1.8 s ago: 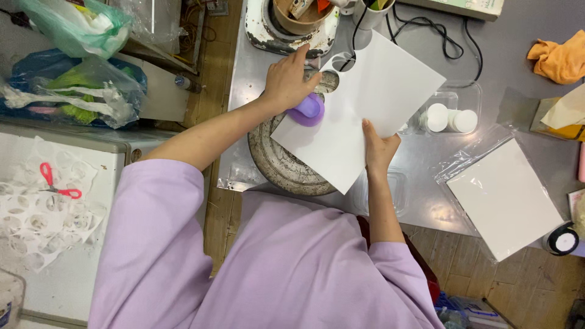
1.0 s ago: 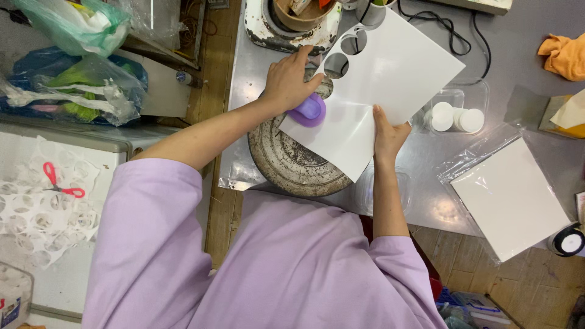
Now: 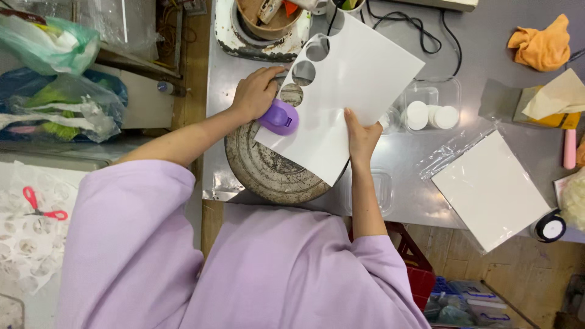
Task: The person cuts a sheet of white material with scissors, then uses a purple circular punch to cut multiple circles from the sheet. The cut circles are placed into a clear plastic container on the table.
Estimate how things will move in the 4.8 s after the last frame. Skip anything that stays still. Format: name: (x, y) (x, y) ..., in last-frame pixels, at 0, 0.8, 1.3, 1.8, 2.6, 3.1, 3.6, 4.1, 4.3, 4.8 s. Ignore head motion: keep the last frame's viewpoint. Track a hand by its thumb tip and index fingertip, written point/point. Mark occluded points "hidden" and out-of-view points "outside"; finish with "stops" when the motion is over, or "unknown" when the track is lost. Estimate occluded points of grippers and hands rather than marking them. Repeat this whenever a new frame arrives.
white sheet with punched holes: (342, 97) (408, 122) (362, 139) (362, 130) (342, 141) (343, 148) (345, 149) (364, 131) (353, 121) (350, 135)
purple circle punch: (278, 116) (270, 102) (270, 102) (279, 104) (275, 107) (276, 113) (278, 115) (288, 115) stops
left hand: (278, 80)/(284, 64) (328, 143)/(331, 134) (303, 132)/(296, 109) (288, 59)/(270, 38) (274, 69)/(266, 68) (274, 81)/(265, 80) (265, 83)/(268, 87) (296, 81)/(280, 53) (291, 69)/(271, 45) (279, 73)/(260, 48)
right hand: (348, 108)/(352, 105) (402, 143)/(406, 138) (338, 166)/(337, 163) (339, 157)/(335, 160) (321, 169)/(319, 171) (324, 176)/(322, 179) (327, 175)/(325, 178) (338, 157)/(334, 162) (327, 148)/(323, 154) (323, 161)/(322, 167)

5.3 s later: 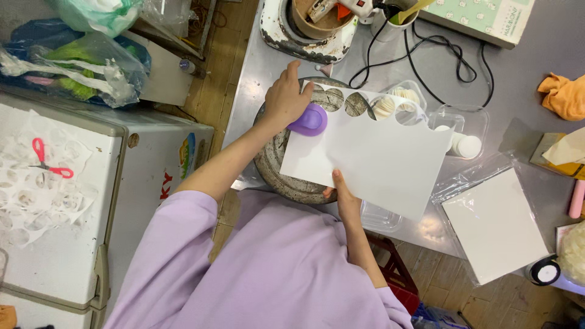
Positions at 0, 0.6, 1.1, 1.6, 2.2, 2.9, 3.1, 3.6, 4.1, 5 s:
white sheet with punched holes: (367, 150) (368, 147) (375, 131) (376, 128) (375, 124) (392, 102) (394, 104) (393, 105) (387, 106) (443, 163)
left hand: (311, 82)/(297, 60) (305, 83)/(296, 76) (325, 79)/(303, 59) (325, 77)/(306, 62) (315, 80)/(301, 69) (334, 80)/(313, 60) (334, 80)/(313, 60) (330, 85)/(311, 73) (314, 78)/(302, 68) (360, 150)/(351, 160)
right hand: (335, 169)/(331, 175) (337, 169)/(327, 184) (342, 149)/(333, 165) (344, 146)/(337, 153) (342, 145)/(339, 149) (356, 123)/(349, 127) (356, 123)/(347, 126) (352, 128)/(342, 132) (349, 126)/(340, 128) (377, 151)/(370, 147)

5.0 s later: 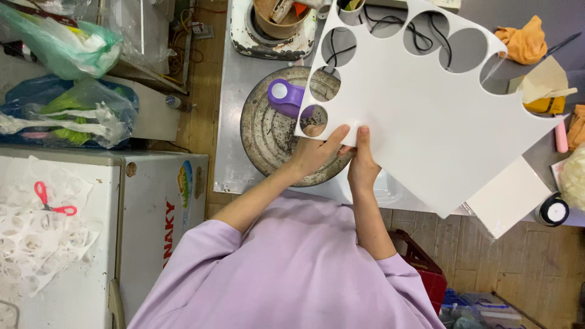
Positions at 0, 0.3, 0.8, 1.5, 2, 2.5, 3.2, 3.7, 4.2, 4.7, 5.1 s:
white sheet with punched holes: (416, 105) (408, 99) (509, 159) (491, 174) (484, 167) stops
purple circle punch: (287, 97) (287, 97) (287, 97) (287, 97) (292, 100) (295, 84) (283, 74) (291, 147) (288, 159) (275, 158) (275, 158)
white circle: hidden hidden hidden hidden hidden hidden hidden (301, 92) (299, 94) (308, 124) (309, 150)
left hand: (345, 129)/(340, 142) (341, 125)/(328, 133) (363, 139)/(363, 140) (281, 119)/(278, 117) (286, 114)/(286, 85) (298, 73)/(293, 56) (286, 64)/(278, 49) (291, 151)/(299, 134) (288, 169)/(282, 145) (292, 132)/(295, 116) (295, 147)/(304, 142)
right hand: (362, 129)/(355, 128) (409, 153)/(411, 147) (471, 192)/(475, 194) (457, 195)/(487, 226) (481, 168)/(487, 159) (403, 138)/(401, 133) (391, 134)/(389, 128) (338, 114)/(339, 108) (298, 110)/(309, 99) (312, 133)/(327, 121) (313, 158)/(332, 143)

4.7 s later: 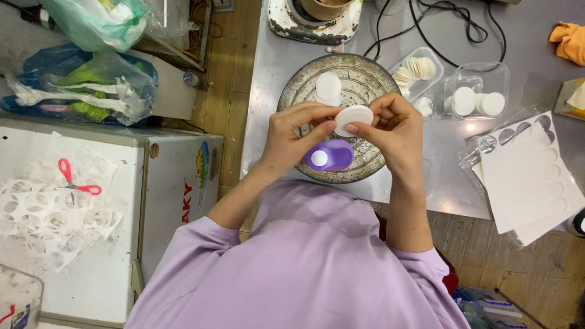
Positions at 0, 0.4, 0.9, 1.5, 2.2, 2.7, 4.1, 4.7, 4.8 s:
white circle: (354, 120) (358, 149) (358, 168) (358, 180) (359, 166) (331, 120) (338, 136) (344, 144) (345, 145)
left hand: (332, 125)/(337, 109) (338, 143)/(346, 138) (340, 160)/(352, 159) (341, 171)/(348, 174) (344, 161)/(346, 164) (311, 115)/(311, 112) (322, 128)/(323, 127) (330, 135)/(329, 131) (332, 134)/(331, 129)
right hand: (351, 127)/(368, 115) (354, 156)/(376, 141) (356, 178)/(378, 159) (358, 190)/(380, 172) (360, 173)/(380, 157) (363, 114)/(376, 101) (364, 113)/(374, 110) (366, 148)/(373, 128) (368, 148)/(374, 129)

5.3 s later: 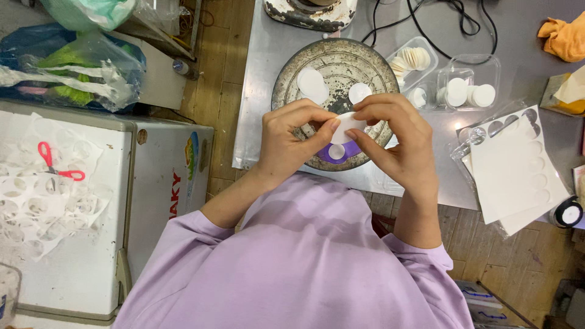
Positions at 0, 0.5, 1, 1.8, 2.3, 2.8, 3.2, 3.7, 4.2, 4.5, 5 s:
white circle: hidden hidden hidden (323, 119) (309, 127) stops
white circle: (346, 126) (347, 126) (346, 127) (350, 131) (355, 122) (349, 135) (351, 148) (351, 147) (343, 118) (339, 123) (329, 128)
left hand: (334, 122)/(335, 117) (334, 122)/(333, 118) (334, 127)/(335, 121) (319, 116)/(319, 116) (317, 118)/(314, 109) (337, 147)/(337, 150) (344, 167)/(338, 153) (345, 161)/(338, 150) (333, 116)/(327, 110) (336, 119)/(328, 103) (331, 117)/(320, 114)
right hand: (349, 132)/(362, 116) (346, 133)/(365, 118) (347, 134)/(361, 116) (360, 135)/(368, 129) (360, 127)/(382, 107) (389, 143)/(360, 130) (366, 159)/(347, 131) (370, 158)/(351, 130) (343, 123)/(346, 116) (341, 123)/(343, 121) (332, 132)/(337, 122)

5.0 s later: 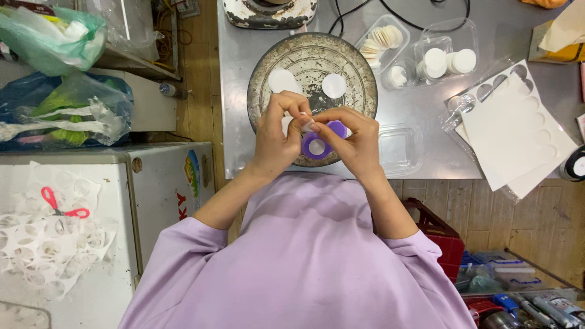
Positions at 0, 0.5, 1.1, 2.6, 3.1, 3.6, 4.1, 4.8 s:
small stack of white circles: (283, 82) (283, 82) (283, 82) (283, 82) (293, 96) (299, 97) (294, 99) (316, 91)
white circle: (309, 123) (307, 126) (361, 102) (365, 61) hidden hidden hidden hidden
left hand: (308, 112)/(296, 111) (309, 120)/(298, 113) (356, 93)/(350, 82) (264, 105)/(253, 90) (301, 113)/(297, 71) (306, 115)/(302, 81) (300, 114)/(297, 89) (321, 87)/(314, 77)
right hand: (313, 127)/(317, 116) (312, 130)/(317, 126) (356, 108)/(362, 104) (363, 63)/(369, 59) (336, 100)/(338, 74) (335, 101)/(339, 79) (344, 97)/(350, 80) (334, 104)/(340, 79)

